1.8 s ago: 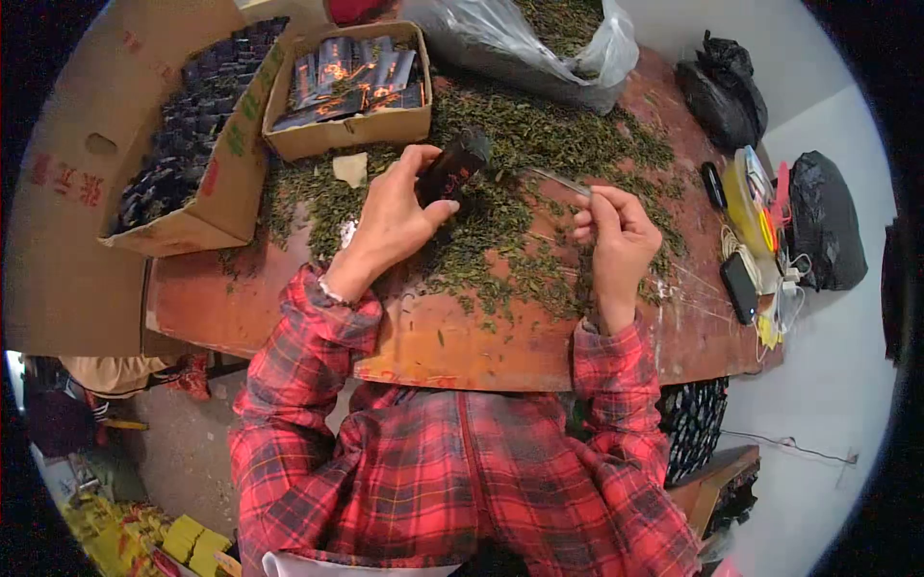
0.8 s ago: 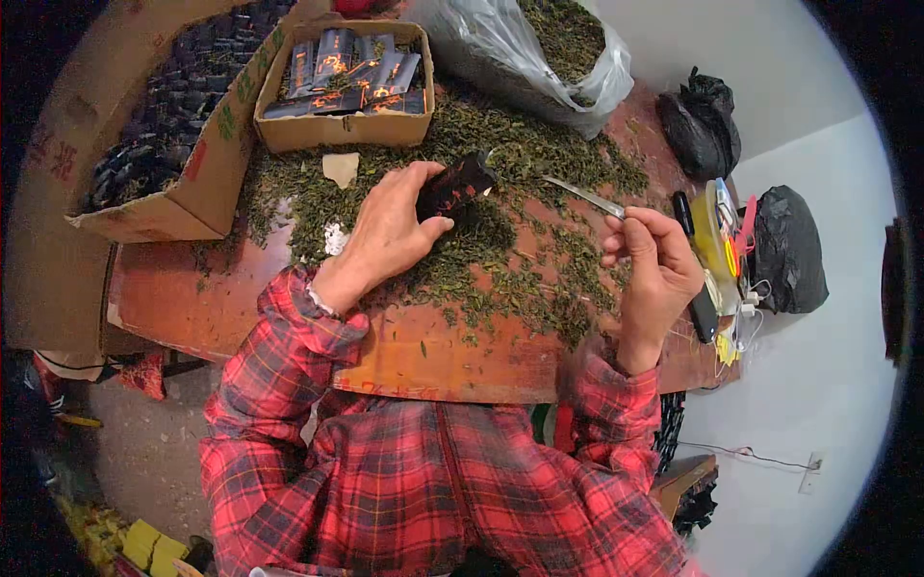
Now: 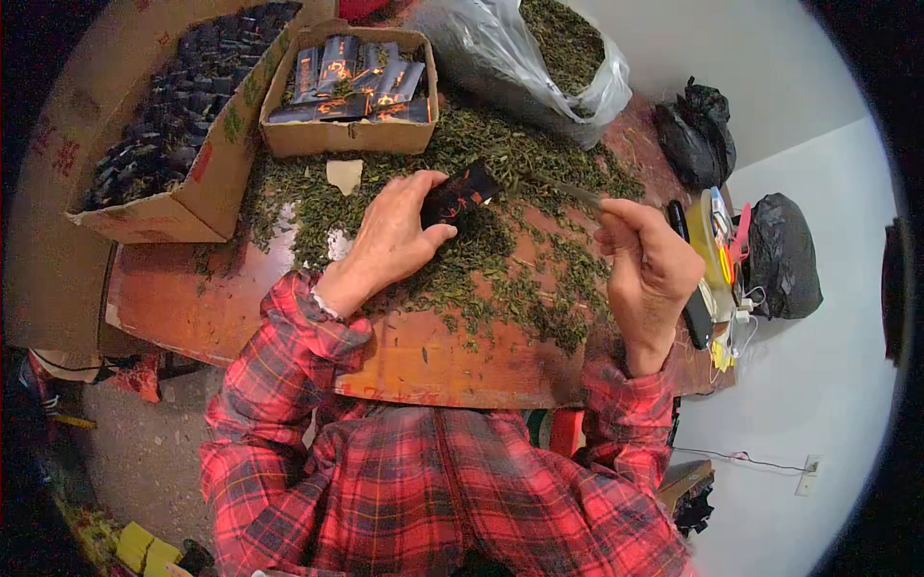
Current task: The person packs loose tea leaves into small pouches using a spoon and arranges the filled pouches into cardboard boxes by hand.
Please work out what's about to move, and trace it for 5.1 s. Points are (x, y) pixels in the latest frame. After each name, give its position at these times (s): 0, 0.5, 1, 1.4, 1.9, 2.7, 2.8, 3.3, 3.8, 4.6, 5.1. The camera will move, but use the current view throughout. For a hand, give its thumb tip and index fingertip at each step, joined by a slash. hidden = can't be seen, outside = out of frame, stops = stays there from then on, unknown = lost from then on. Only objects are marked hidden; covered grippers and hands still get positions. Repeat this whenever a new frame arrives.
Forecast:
metal spoon: (552, 183) (550, 179) (551, 185) (562, 191) (637, 281) (633, 344) (623, 349) (617, 369) (624, 350) (561, 282) (552, 265)
small black tea pouch: (459, 195) (458, 193) (458, 193) (458, 192) (441, 195) (432, 189) (433, 190) (436, 189) (440, 193) (454, 201) (463, 207)
right hand: (607, 220)/(607, 204) (613, 224)/(602, 206) (609, 227)/(601, 210) (620, 249)/(611, 216) (687, 319)/(696, 304) (707, 378)/(700, 375) (700, 384)/(692, 383) (693, 403)/(680, 406) (686, 365)/(679, 351) (604, 291)/(611, 273) (593, 282)/(596, 274)

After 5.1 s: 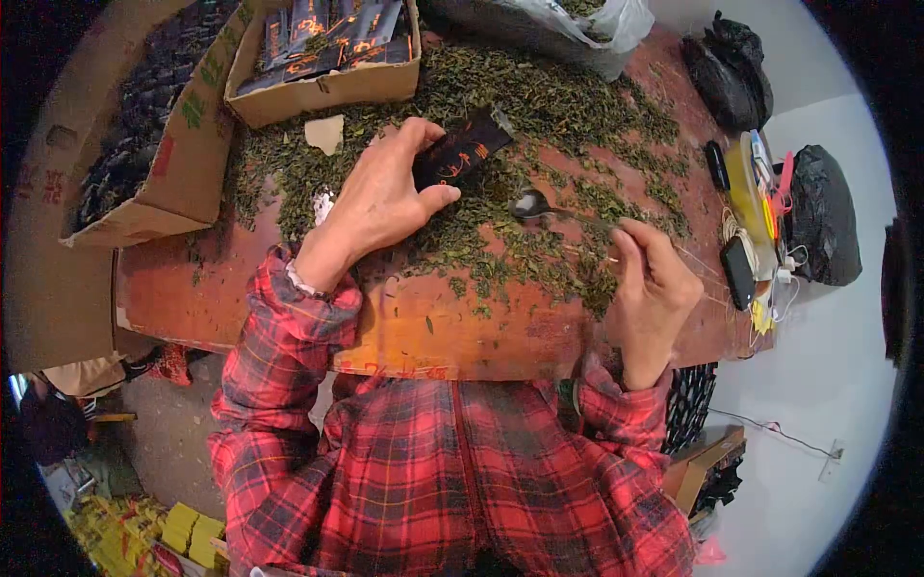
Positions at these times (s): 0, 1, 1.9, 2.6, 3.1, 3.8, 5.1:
metal spoon: (572, 215) (572, 179) (597, 155) (591, 154) (612, 164) (616, 146) (539, 138)
right hand: (623, 236)/(626, 226) (637, 215)/(636, 202) (670, 206)/(681, 191) (667, 206)/(673, 190) (678, 216)/(685, 203) (689, 219)/(698, 180) (643, 207)/(632, 177)

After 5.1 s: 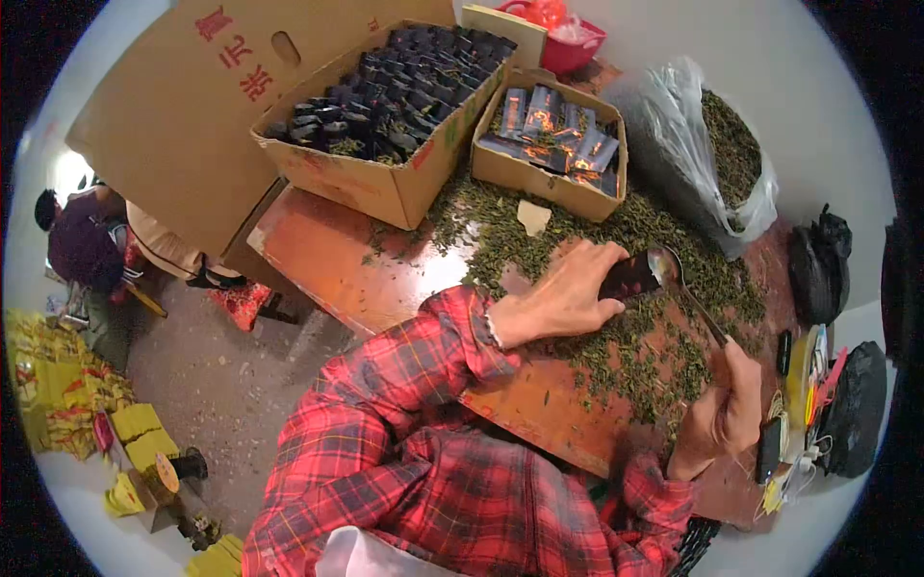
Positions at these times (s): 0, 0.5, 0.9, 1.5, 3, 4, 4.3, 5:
metal spoon: (693, 299) (705, 307) (684, 321) (674, 325) stops
small black tea pouch: (630, 277) (615, 250) (542, 158) (337, 57) (337, 129) hidden hidden hidden
left hand: (616, 308)/(621, 257) (611, 280)/(625, 203) (550, 198)/(556, 91) (356, 77)/(332, 17) (359, 123)/(355, 118) (398, 115)/(395, 98) (541, 156)/(547, 135) (614, 170)/(583, 130)
right hand: (732, 359)/(734, 338) (739, 372)/(747, 352) (722, 366)/(723, 353) (710, 357)/(711, 345) (697, 350)/(700, 342) stops

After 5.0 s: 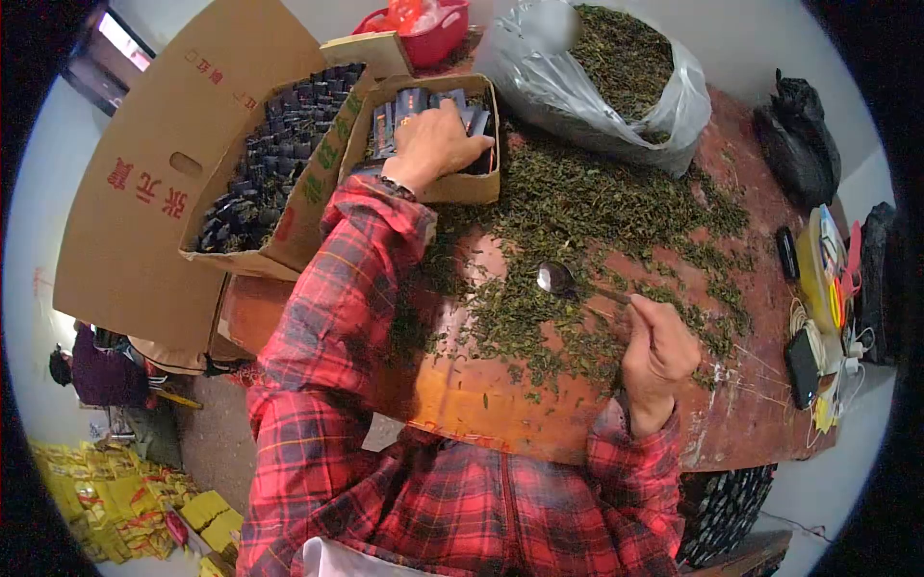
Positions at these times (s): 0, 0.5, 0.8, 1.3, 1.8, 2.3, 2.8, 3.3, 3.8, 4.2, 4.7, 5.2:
metal spoon: (589, 288) (584, 287) (582, 287) (581, 284) (633, 297) (599, 286) (587, 276) (603, 266) (621, 255) (599, 258) (580, 261) (557, 260)
small black tea pouch: (475, 133) (470, 112) (460, 102) (424, 152) (495, 241) (525, 233) (536, 255) (505, 249) stops
left hand: (487, 141)/(444, 117) (474, 127)/(448, 98) (469, 114)/(444, 73) (442, 183)/(420, 133) (496, 270)/(485, 224) (519, 262)/(506, 218) (527, 282)/(525, 229) (502, 280)/(497, 223) stops
right hand: (636, 307)/(636, 299) (634, 306)/(634, 295) (633, 305)/(634, 290) (632, 304)/(635, 294) (680, 321)/(684, 318) (643, 307)/(644, 306) (631, 292)/(627, 290) (651, 290)/(651, 286) (683, 297)/(688, 288) (660, 299)/(665, 291) (636, 302)/(637, 293) (609, 302)/(602, 298)

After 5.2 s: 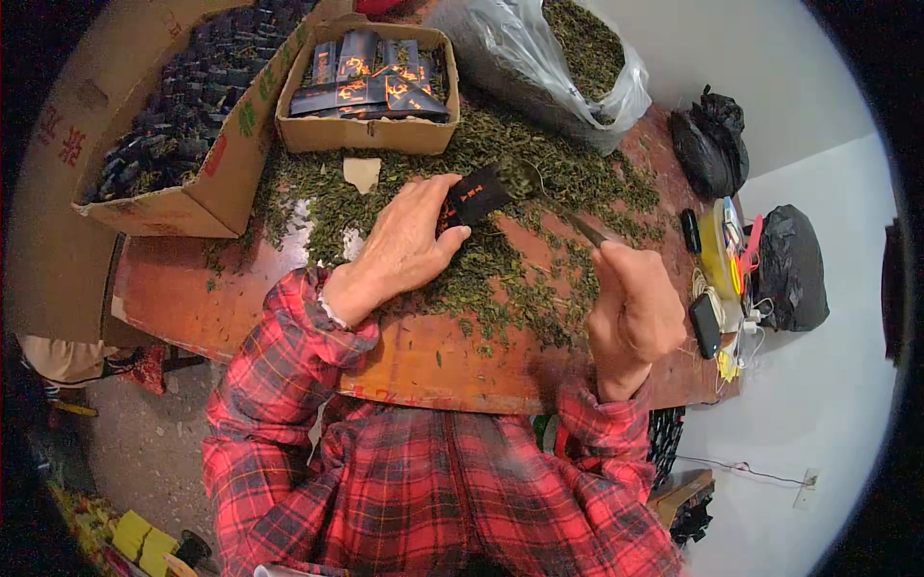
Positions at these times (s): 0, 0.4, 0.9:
metal spoon: (560, 208) (559, 209) (589, 211)
right hand: (603, 249)/(610, 243) (604, 254)/(603, 245) (628, 251)/(633, 239)

